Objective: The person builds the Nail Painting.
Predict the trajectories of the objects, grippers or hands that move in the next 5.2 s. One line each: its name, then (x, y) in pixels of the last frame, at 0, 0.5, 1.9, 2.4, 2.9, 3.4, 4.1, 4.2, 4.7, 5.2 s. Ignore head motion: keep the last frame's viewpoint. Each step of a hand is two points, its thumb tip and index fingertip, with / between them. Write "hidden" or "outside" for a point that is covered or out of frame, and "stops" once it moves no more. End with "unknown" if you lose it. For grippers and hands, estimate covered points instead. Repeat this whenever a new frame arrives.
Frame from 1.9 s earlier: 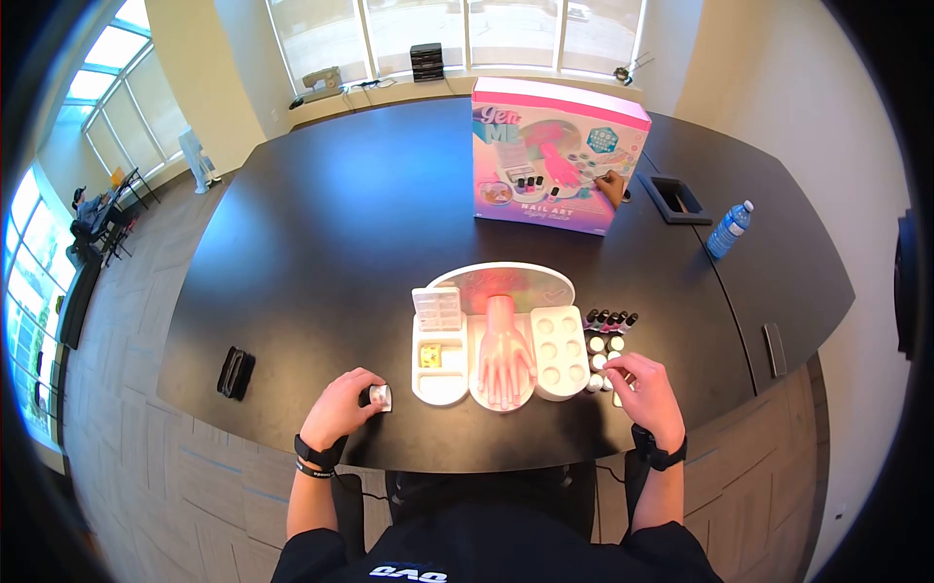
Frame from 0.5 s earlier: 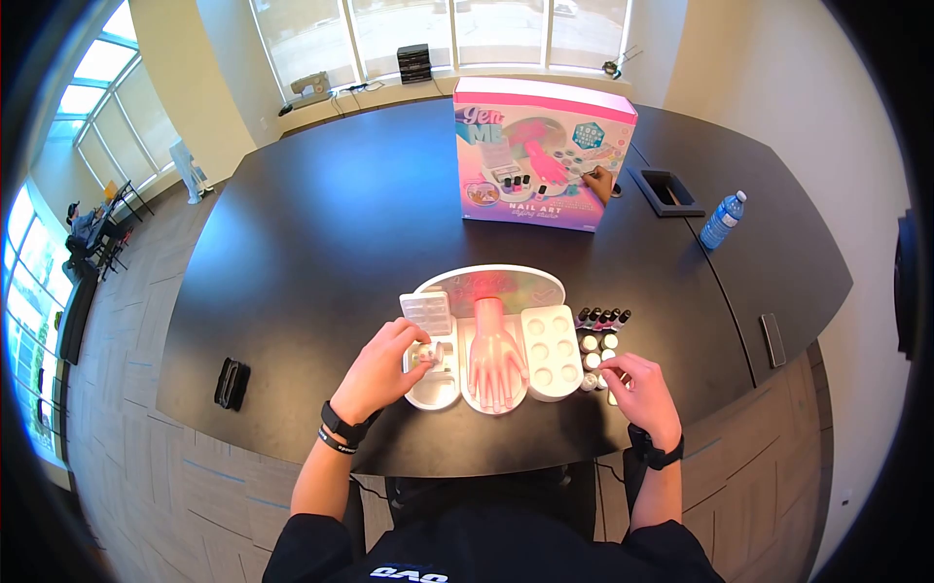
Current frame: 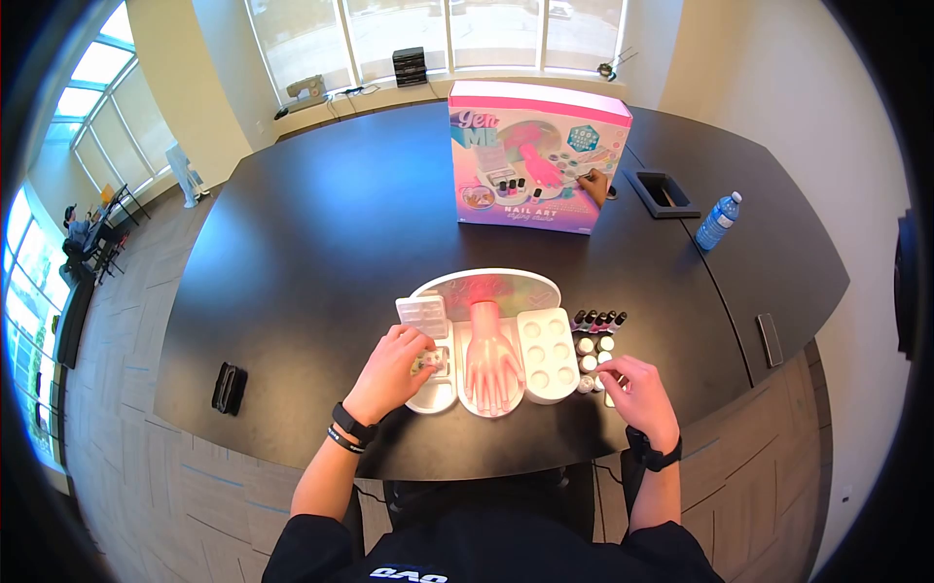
purple nail polish bottle: (578, 319) (578, 319) (578, 319) (579, 317) (560, 327) (486, 380) (413, 379) (407, 381) stops
left hand: (433, 363)/(430, 348) (437, 367)/(438, 349) (438, 389)/(440, 368) (434, 391)/(432, 370) (444, 391)/(442, 366) (481, 395)/(483, 362) (418, 386)/(409, 368) (410, 387)/(403, 371) stops
right hand: (603, 372)/(597, 364) (598, 375)/(595, 367) (595, 318)/(591, 302) (584, 319)/(578, 309) (569, 328)/(567, 316) (497, 378)/(493, 362) (516, 373)/(513, 362) (526, 374)/(523, 365) (549, 379)/(545, 371) (552, 378)/(547, 371)

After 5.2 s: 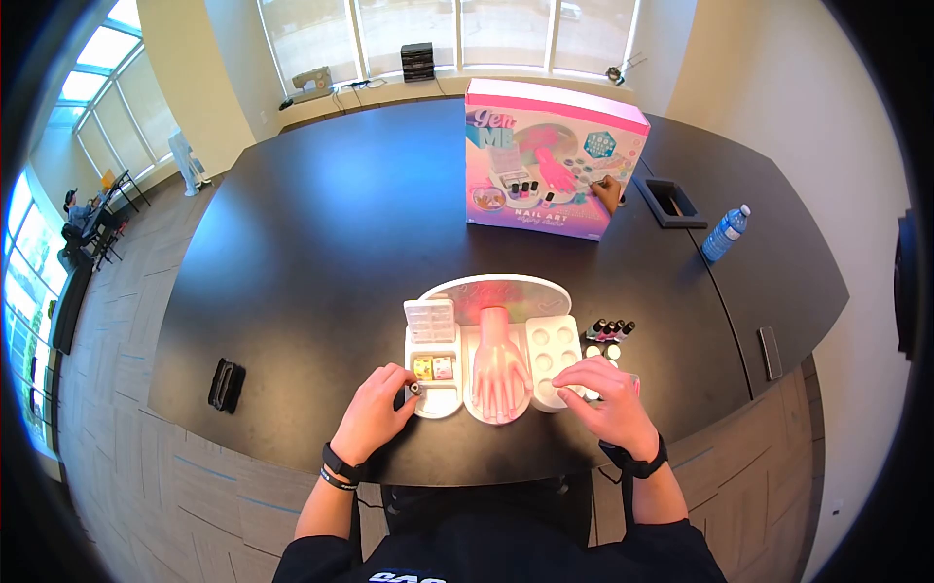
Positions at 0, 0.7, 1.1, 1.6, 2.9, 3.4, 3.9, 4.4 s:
teal nail polish bottle: (595, 329) (595, 329) (596, 328) (596, 329) (486, 390) (465, 376) (436, 376) (429, 389)
left hand: (416, 395)/(413, 379) (422, 398)/(418, 376) (423, 396)/(419, 373) (424, 392)/(419, 372) (484, 405)/(484, 377) (464, 391)/(472, 352) (433, 386)/(436, 364) (428, 397)/(434, 382)
right hand: (562, 388)/(558, 381) (597, 344)/(599, 337) (601, 328)/(599, 316) (599, 326)/(597, 317) (499, 394)/(496, 382) (507, 384)/(504, 372) (535, 375)/(535, 368) (537, 382)/(538, 376)

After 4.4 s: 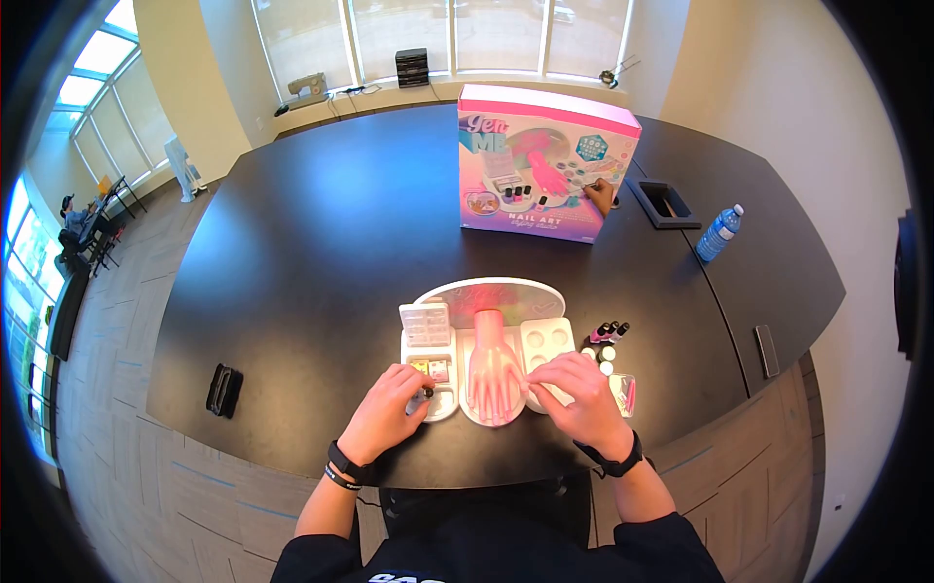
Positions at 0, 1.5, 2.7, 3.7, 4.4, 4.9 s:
light pink nail polish bottle: (600, 334) (599, 335) (589, 332) (480, 404) (438, 395) (434, 395)
left hand: (424, 400)/(430, 385) (424, 402)/(426, 377) (446, 392)/(453, 368) (475, 410)/(476, 384) (441, 398)/(441, 384) (437, 399)/(440, 384)
right hand: (532, 383)/(533, 377) (597, 333)/(598, 325) (593, 332)/(594, 318) (488, 410)/(482, 393) (535, 388)/(534, 372) (547, 389)/(547, 375)

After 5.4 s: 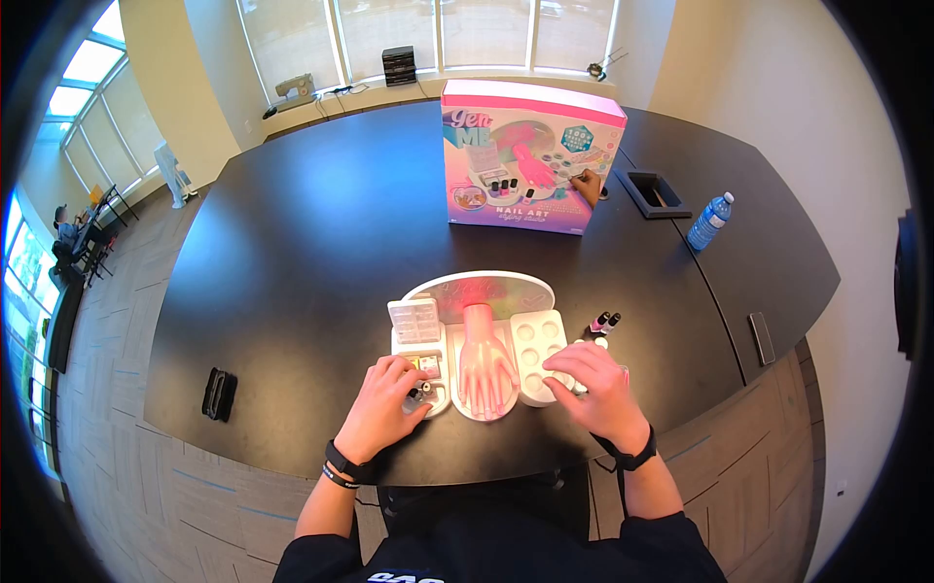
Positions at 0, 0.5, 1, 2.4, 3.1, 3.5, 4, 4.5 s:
hot pink nail polish bottle: (598, 322) (598, 322) (599, 322) (548, 348) (446, 386) (437, 389) stops
left hand: (426, 399)/(427, 377) (416, 396)/(417, 380) (422, 397)/(422, 376) (444, 389)/(442, 366) (421, 393)/(425, 373) (407, 396)/(408, 377) stops
right hand: (548, 378)/(549, 363) (604, 334)/(608, 313) (607, 330)/(609, 307) (559, 349)/(560, 333) (459, 390)/(452, 372) (444, 389)/(433, 372) (438, 393)/(431, 373) (472, 383)/(470, 364)

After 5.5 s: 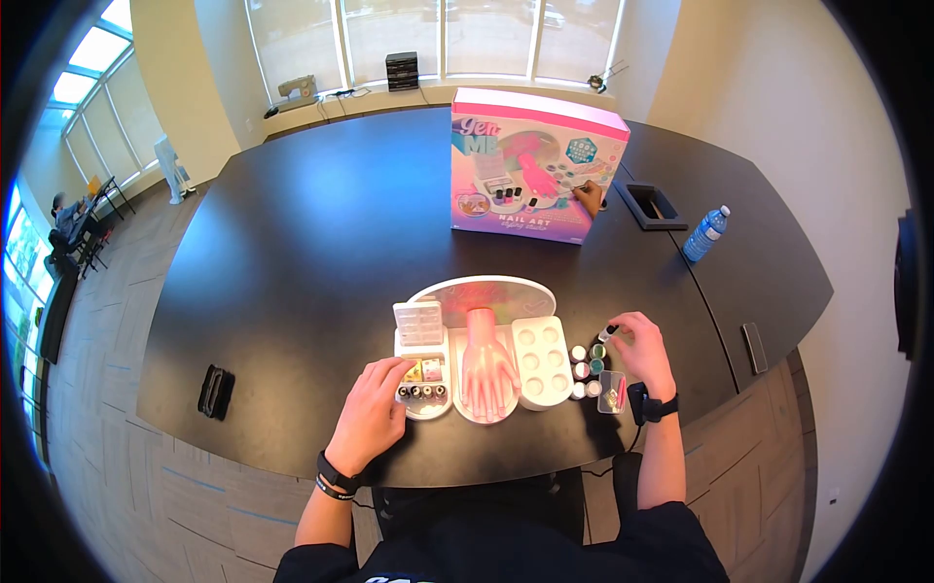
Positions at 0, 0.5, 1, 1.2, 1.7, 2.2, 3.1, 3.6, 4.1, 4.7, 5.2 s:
pale lilac nail polish bottle: (607, 332) (609, 336) (590, 336) (542, 363) (461, 397) (432, 400) (415, 409) (414, 406) (415, 404) hidden hidden
left hand: (390, 398)/(411, 361) (396, 395)/(411, 361) (425, 386)/(426, 366) (442, 391)/(442, 372) (459, 406)/(458, 380) (434, 409)/(435, 386) (415, 413)/(415, 400) (415, 411)/(413, 397) (415, 410)/(413, 394) (432, 406)/(429, 393) (443, 403)/(440, 390)
right hand: (611, 338)/(612, 320) (614, 329)/(616, 322) (602, 338)/(606, 327) (558, 363)/(561, 351) (474, 398)/(469, 381) (474, 398)/(474, 382) (499, 398)/(497, 389) (504, 397)/(503, 388) (518, 391)/(519, 381) (586, 352)/(590, 344) (603, 348)/(606, 339)

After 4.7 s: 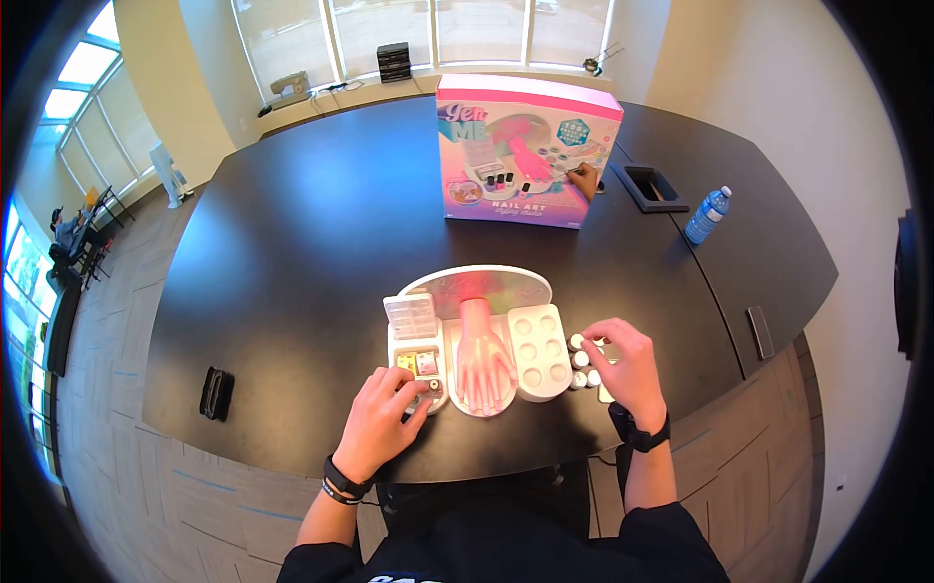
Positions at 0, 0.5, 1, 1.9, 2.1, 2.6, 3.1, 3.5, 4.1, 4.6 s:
small purple glitter jar: (576, 341) (576, 341) (579, 340) (583, 326) (570, 313) (527, 320) stops
right hand: (583, 342)/(587, 333) (603, 336)/(605, 327) (579, 340)/(585, 333) (579, 330)/(584, 325) (566, 318)/(572, 310) (525, 323)/(527, 317) (523, 328)/(522, 320) (523, 328)/(522, 320) (586, 328)/(584, 313) (610, 344)/(594, 332)

